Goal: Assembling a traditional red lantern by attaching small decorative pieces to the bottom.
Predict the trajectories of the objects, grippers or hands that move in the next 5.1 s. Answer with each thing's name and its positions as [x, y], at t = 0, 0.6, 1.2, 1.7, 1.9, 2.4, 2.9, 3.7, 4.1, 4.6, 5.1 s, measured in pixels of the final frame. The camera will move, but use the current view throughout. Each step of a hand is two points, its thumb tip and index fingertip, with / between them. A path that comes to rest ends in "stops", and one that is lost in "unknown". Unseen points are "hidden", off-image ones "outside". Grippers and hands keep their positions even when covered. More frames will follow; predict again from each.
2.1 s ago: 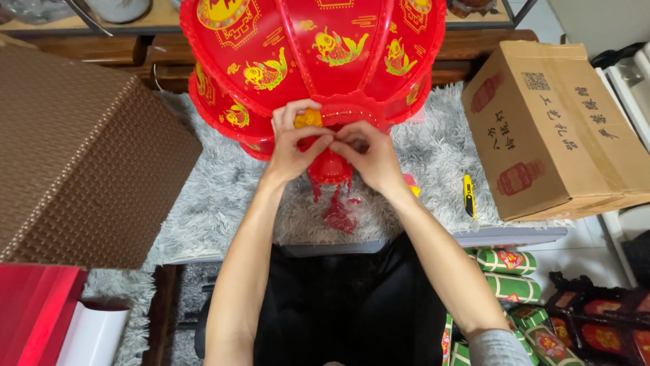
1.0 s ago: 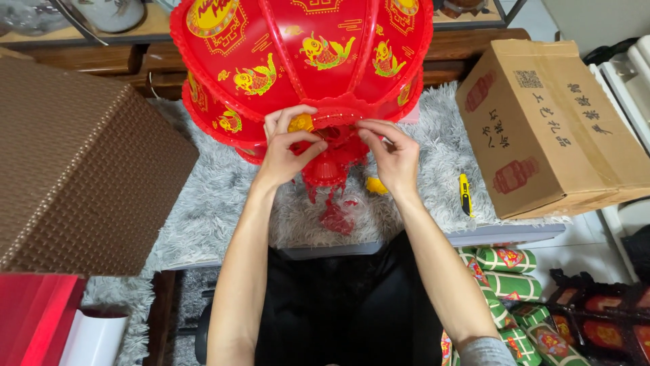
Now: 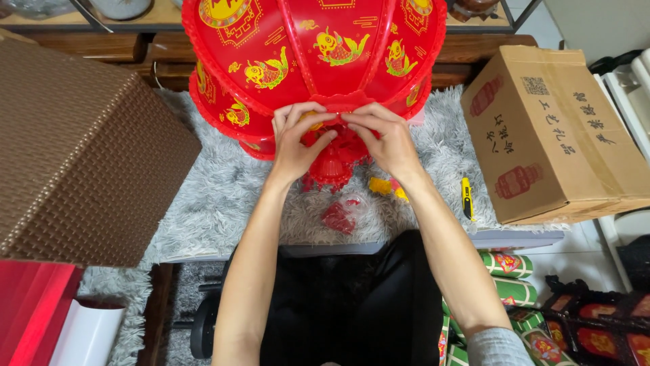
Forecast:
left hand: [336, 133]/[335, 117] [333, 132]/[334, 118] [331, 132]/[331, 121] [329, 135]/[327, 130] [329, 132]/[330, 125] [329, 130]/[342, 124] [327, 132]/[337, 126] [329, 136]/[331, 124] [328, 133]/[330, 120] [301, 144]/[300, 129] [283, 148]/[273, 151]
right hand: [348, 124]/[340, 120] [348, 124]/[342, 119] [348, 122]/[333, 98] [335, 117]/[316, 90] [341, 113]/[330, 92] [361, 136]/[362, 129] [339, 135]/[338, 129] [343, 136]/[337, 135] [371, 151]/[365, 142] [351, 134]/[350, 117] [345, 123]/[346, 117]

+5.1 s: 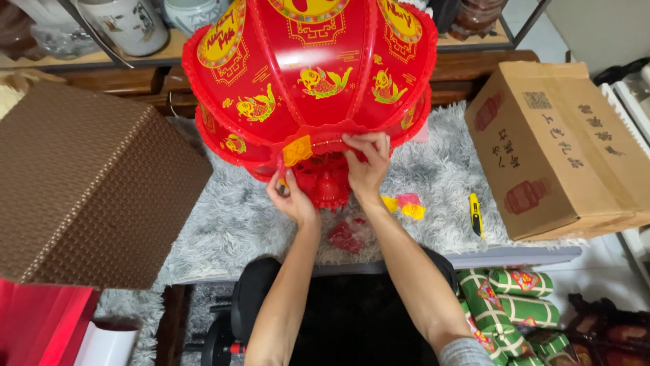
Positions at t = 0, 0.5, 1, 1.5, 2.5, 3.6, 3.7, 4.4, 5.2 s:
large red lantern with gold fish designs: [312, 81] [308, 80] [303, 93] [303, 101] [297, 94] [294, 103] [294, 104] [296, 99] [298, 91]
left hand: [287, 169]/[277, 172] [284, 158]/[273, 157] [316, 172]/[316, 159] [331, 176]/[327, 160] [311, 147]/[314, 130] [310, 150]/[313, 130] [310, 151]/[314, 130] [312, 150]/[314, 131] [330, 152]/[332, 147]
right hand: [344, 143]/[345, 139] [356, 152]/[361, 147] [371, 174]/[366, 156] [343, 152]/[343, 170] [395, 207]/[392, 199] [354, 225]/[350, 221] [359, 223]/[350, 216] [372, 219]/[370, 214] [340, 148]/[336, 134]

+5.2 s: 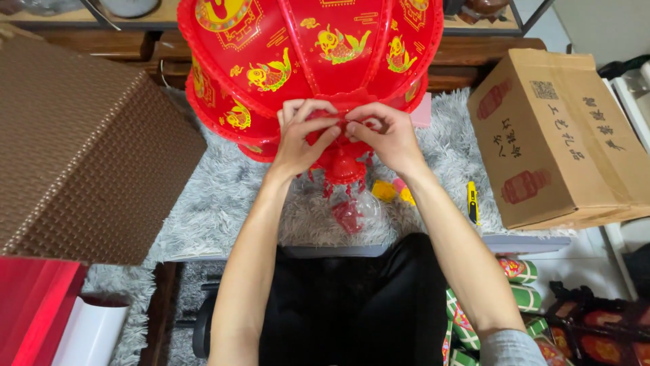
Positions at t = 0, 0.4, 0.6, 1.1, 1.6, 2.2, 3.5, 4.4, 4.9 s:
left hand: [340, 131]/[342, 126] [347, 139]/[341, 133] [347, 143]/[338, 136] [346, 142]/[340, 136] [341, 135]/[336, 135] [337, 131]/[333, 137] [337, 130]/[337, 122] [336, 129]/[345, 124] [334, 129]/[340, 112]
right hand: [350, 127]/[347, 113] [362, 125]/[361, 117] [365, 129]/[364, 121] [379, 119]/[379, 111] [340, 150]/[344, 130] [340, 139]/[340, 131] [348, 126]/[346, 126] [344, 128]/[343, 133] [351, 134]/[346, 130]

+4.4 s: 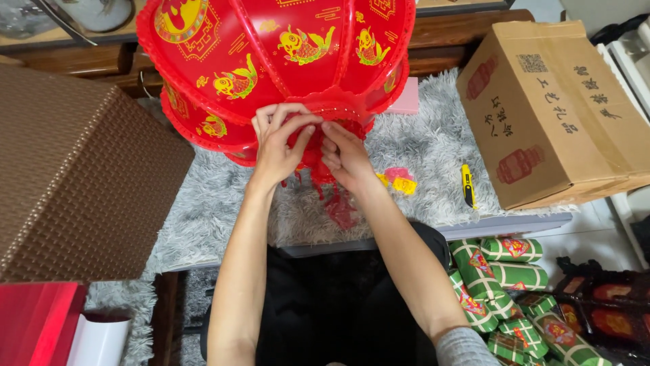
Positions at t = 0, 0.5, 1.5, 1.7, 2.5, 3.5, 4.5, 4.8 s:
large red lantern with gold fish designs: [278, 61] [279, 62] [274, 64] [277, 58] [284, 46] [265, 6] [292, 64] [271, 83]
left hand: [313, 127]/[322, 121] [311, 127]/[315, 109] [274, 152]/[260, 150] [284, 151]/[277, 163] [271, 146]/[267, 147] [268, 116]/[268, 122] [283, 175]/[261, 156] [302, 174]/[295, 163]
right hand: [325, 124]/[324, 130] [332, 130]/[327, 126] [324, 121]/[345, 104] [336, 107]/[340, 91] [347, 120]/[350, 110] [371, 62]/[371, 49] [354, 154]/[356, 143] [345, 168]/[347, 157]

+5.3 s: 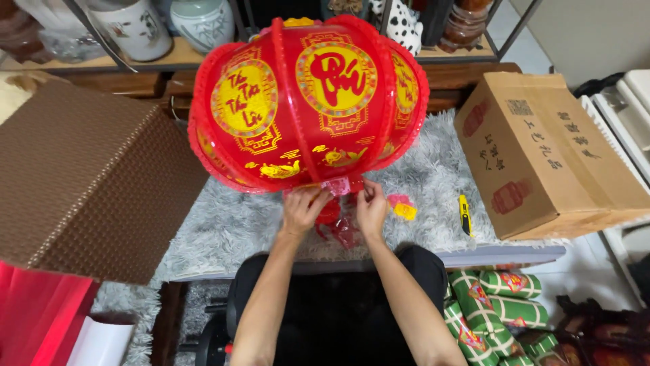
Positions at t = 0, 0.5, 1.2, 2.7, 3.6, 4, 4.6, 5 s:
large red lantern with gold fish designs: [307, 107] [311, 100] [298, 101] [287, 105] [286, 111] [288, 110] stops
small red fastener piece: hidden hidden hidden hidden hidden [373, 176] [350, 157] [328, 159]
left hand: [330, 194]/[330, 192] [323, 189]/[316, 178] [322, 179]/[314, 166] [302, 159]/[308, 155] [304, 160]/[308, 154] [304, 161]/[309, 155] [307, 162]/[309, 156] [315, 164]/[311, 156]
right hand: [361, 191]/[362, 180] [355, 186]/[348, 179] [330, 162]/[337, 166] [364, 226]/[351, 221] [371, 213]/[367, 209] [376, 176]/[376, 169] [353, 161]/[353, 158] [335, 162]/[328, 153]

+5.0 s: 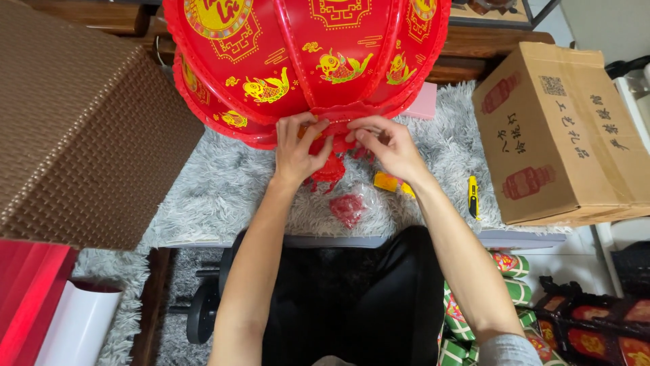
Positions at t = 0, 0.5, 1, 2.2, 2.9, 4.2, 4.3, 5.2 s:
large red lantern with gold fish designs: [307, 63] [307, 63] [307, 65] [304, 64] [303, 63] [306, 62] [305, 63] [331, 51]
left hand: [329, 134]/[327, 125] [329, 134]/[327, 126] [327, 135]/[327, 125] [326, 136]/[325, 127] [334, 136]/[324, 129] [298, 176]/[283, 157] [303, 171]/[290, 152] [295, 151]/[293, 146]
right hand: [356, 134]/[348, 123] [354, 140]/[349, 128] [347, 133]/[343, 124] [342, 148]/[335, 133] [337, 139]/[334, 135] [353, 141]/[362, 122] [354, 142]/[367, 123] [379, 143]/[380, 133]

